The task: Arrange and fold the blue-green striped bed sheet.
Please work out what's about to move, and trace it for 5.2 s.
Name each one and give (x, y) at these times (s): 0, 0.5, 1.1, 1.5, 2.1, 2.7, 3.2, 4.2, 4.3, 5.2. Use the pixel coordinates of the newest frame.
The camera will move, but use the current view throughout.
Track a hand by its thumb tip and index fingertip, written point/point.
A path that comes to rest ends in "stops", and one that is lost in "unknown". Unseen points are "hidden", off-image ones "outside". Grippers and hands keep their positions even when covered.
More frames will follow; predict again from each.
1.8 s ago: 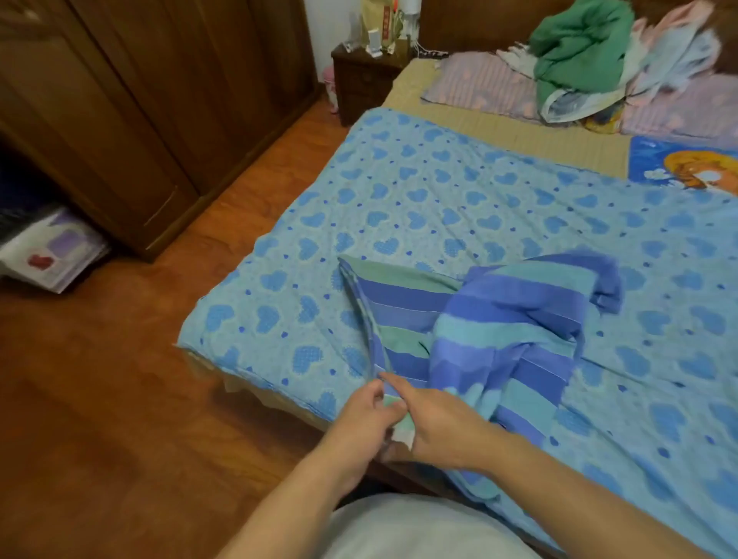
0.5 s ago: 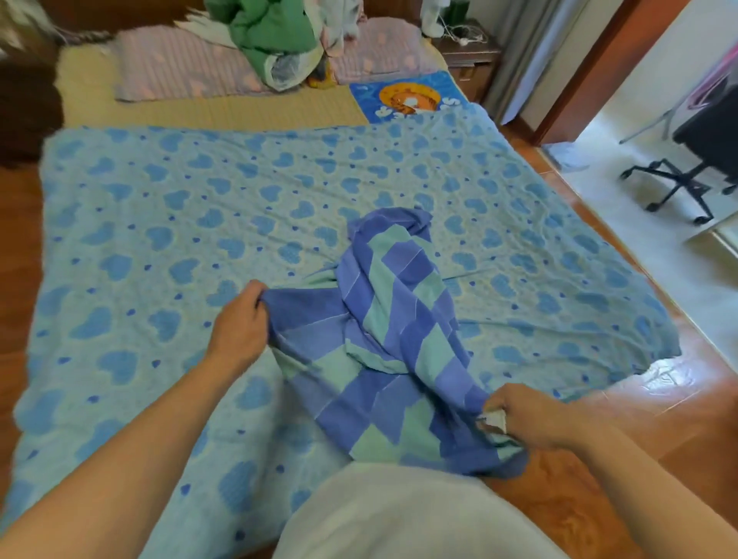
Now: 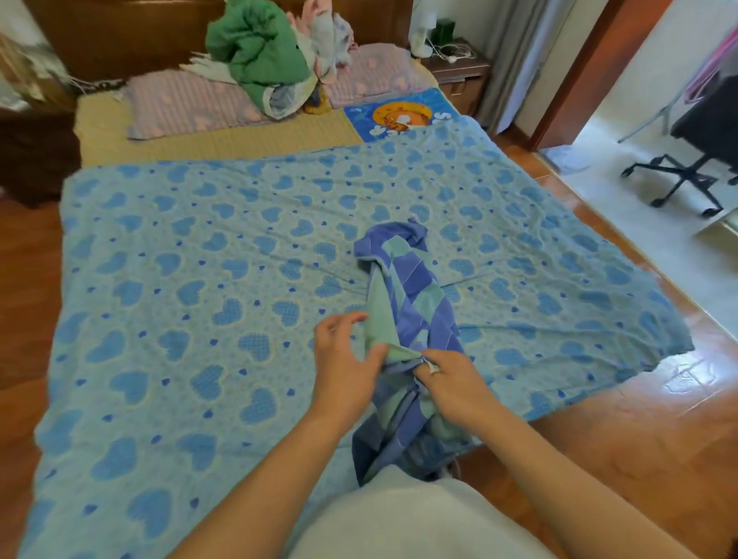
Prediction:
blue-green striped bed sheet: (409, 328) (406, 338) (407, 344) (410, 347) (366, 367) (377, 362) (337, 323) (333, 348) (349, 305) (330, 359)
left hand: (376, 346)/(372, 327) (385, 362)/(358, 349) (354, 377)/(356, 365) (347, 373)/(356, 367) (147, 344)/(159, 339) (152, 366)/(148, 362) (239, 318)/(252, 328) (338, 418)/(334, 405) (326, 411)/(321, 422) (293, 402)/(283, 403)
right hand: (418, 367)/(428, 383) (398, 380)/(396, 391) (387, 386)/(388, 400) (384, 392)/(392, 405) (466, 421)/(474, 430) (575, 406)/(568, 417) (385, 382)/(400, 412) (279, 367)/(256, 358) (334, 318)/(294, 330) (381, 311)/(394, 326)

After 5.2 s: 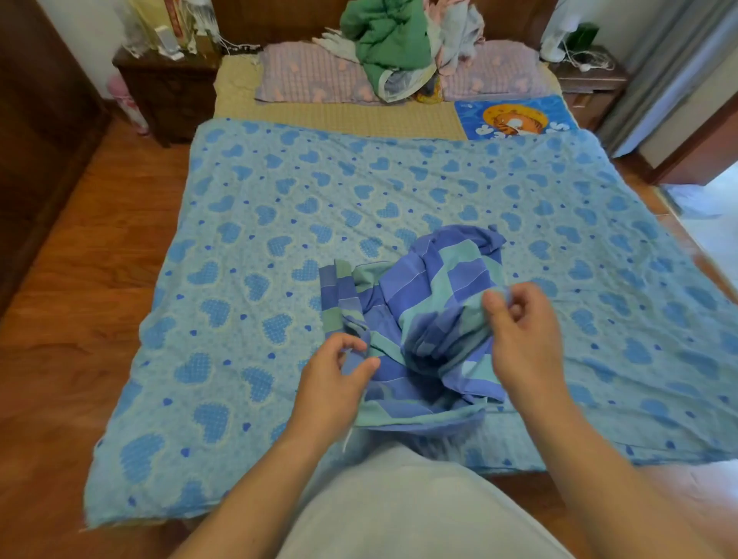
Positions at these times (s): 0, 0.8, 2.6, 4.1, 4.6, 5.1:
blue-green striped bed sheet: (421, 328) (425, 200) (425, 320) (421, 289) (413, 306) (414, 313)
left hand: (374, 359)/(365, 357) (305, 371)/(316, 367) (335, 381)/(347, 377) (396, 365)/(380, 348) (392, 384)/(383, 373) (392, 382)/(385, 374)
right hand: (485, 295)/(495, 313) outside (527, 154)/(514, 161) (391, 328)/(389, 336) (390, 370)/(388, 376) (410, 385)/(402, 384)

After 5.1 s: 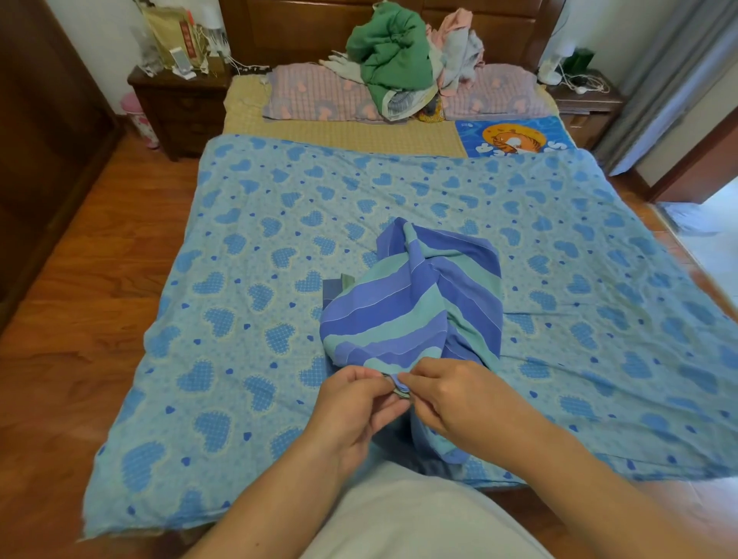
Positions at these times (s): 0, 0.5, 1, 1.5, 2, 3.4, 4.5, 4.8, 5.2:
blue-green striped bed sheet: (415, 320) (414, 320) (446, 292) (532, 236) (483, 287) (488, 265) (496, 259) (486, 265) (484, 273)
left hand: (394, 388)/(387, 380) (400, 384)/(398, 378) (447, 318)/(431, 301) (376, 222)/(380, 197) (365, 328)/(355, 329) (418, 317)/(428, 326) (447, 285)/(452, 276) (423, 267)/(420, 268) (413, 287)/(436, 263)
right hand: (411, 390)/(404, 389) (410, 393)/(406, 379) (496, 270)/(496, 276) outside (623, 124)/(612, 147) (683, 20)/(653, 41) (627, 15)/(607, 33) (647, 19)/(621, 37) (648, 20)/(627, 39)

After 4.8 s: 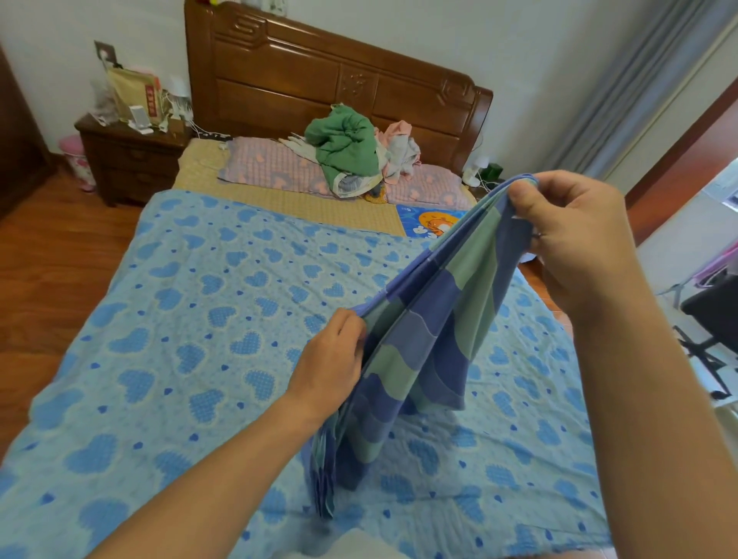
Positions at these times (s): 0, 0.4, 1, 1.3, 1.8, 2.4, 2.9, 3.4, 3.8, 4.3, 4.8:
blue-green striped bed sheet: (415, 340) (413, 346) (403, 346) (393, 338) (428, 341) (421, 337) (422, 333) (428, 329) (453, 316) (434, 383) (408, 421)
left hand: (363, 337)/(360, 338) (353, 355)/(374, 334) (335, 357)/(342, 354) (324, 341)/(306, 339) (379, 355)/(382, 362) (367, 346)/(391, 343) (397, 395)/(394, 406) (401, 389)/(402, 396) (366, 297)/(378, 298) (361, 337)/(370, 321) (398, 385)/(399, 345)
right hand: (513, 184)/(499, 192) (513, 185)/(502, 194) (518, 181)/(506, 192) (526, 175)/(513, 186) (550, 200)/(534, 206) (544, 198)/(530, 203) (527, 187)/(516, 194) (549, 169)/(542, 181) (637, 183)/(626, 185) (570, 303)/(570, 307) (405, 372)/(424, 386)

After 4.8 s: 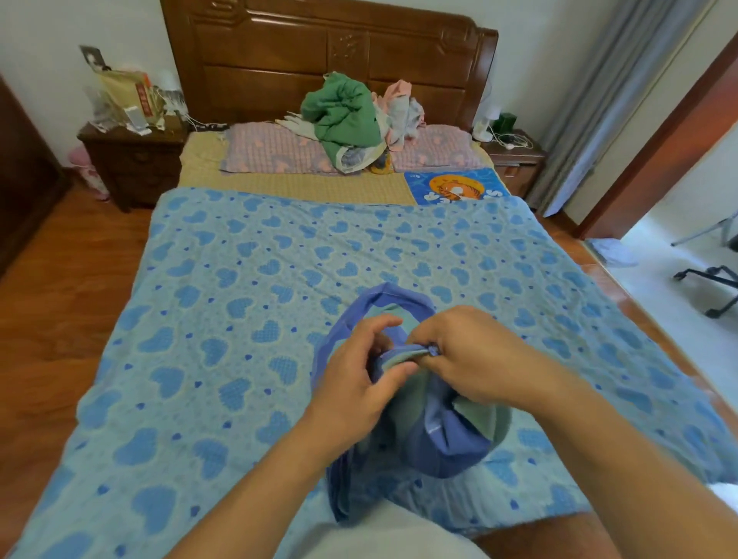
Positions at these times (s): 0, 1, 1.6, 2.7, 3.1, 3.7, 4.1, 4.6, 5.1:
blue-green striped bed sheet: (415, 403) (479, 349) (475, 349) (447, 344) (433, 339) (460, 338) (455, 348) (419, 401) (436, 403)
left hand: (402, 367)/(399, 326) (356, 325)/(345, 297) (298, 370)/(321, 334) (270, 423)/(274, 411) (254, 312)/(273, 309) (368, 395)/(375, 420) (375, 431)/(371, 406) (325, 372)/(330, 370) (380, 423)/(408, 387)
right hand: (408, 353)/(429, 365) (535, 272)/(496, 265) (557, 256)/(530, 255) (510, 242)/(492, 238) (499, 267)/(469, 262) (534, 260)/(508, 244) (506, 272)/(475, 258) (454, 382)/(443, 381) (474, 384)/(453, 382)

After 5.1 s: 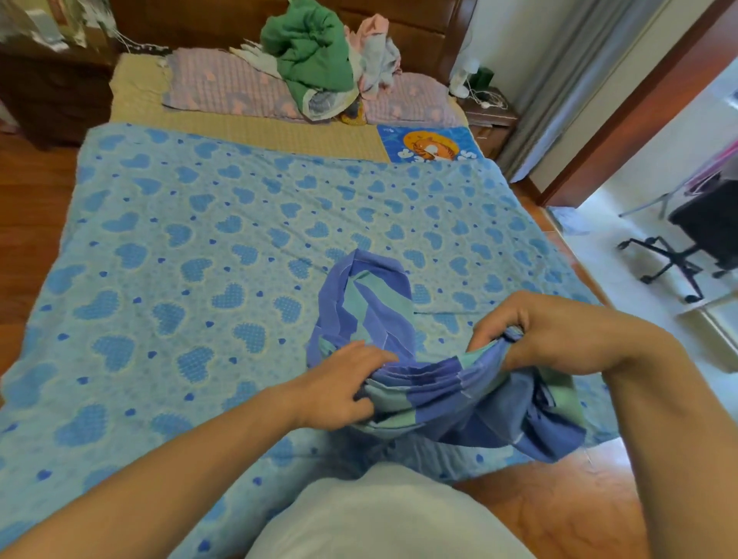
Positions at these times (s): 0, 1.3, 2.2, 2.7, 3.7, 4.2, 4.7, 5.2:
blue-green striped bed sheet: (432, 380) (445, 350) (400, 302) (424, 288) (436, 421) (460, 443) (465, 441) (477, 434)
left hand: (367, 399)/(396, 361) (325, 406)/(332, 405) (323, 414)/(328, 406) (230, 229)/(216, 229) (298, 553)/(309, 539) outside/(347, 533) (341, 554)/outside (347, 533)/(350, 544)
right hand: (480, 364)/(461, 363) (513, 296)/(492, 292) (439, 193)/(427, 188) (570, 198)/(548, 177) (561, 498)/(555, 490) (587, 530)/(581, 512) (605, 553)/(606, 532) (642, 553)/(617, 519)

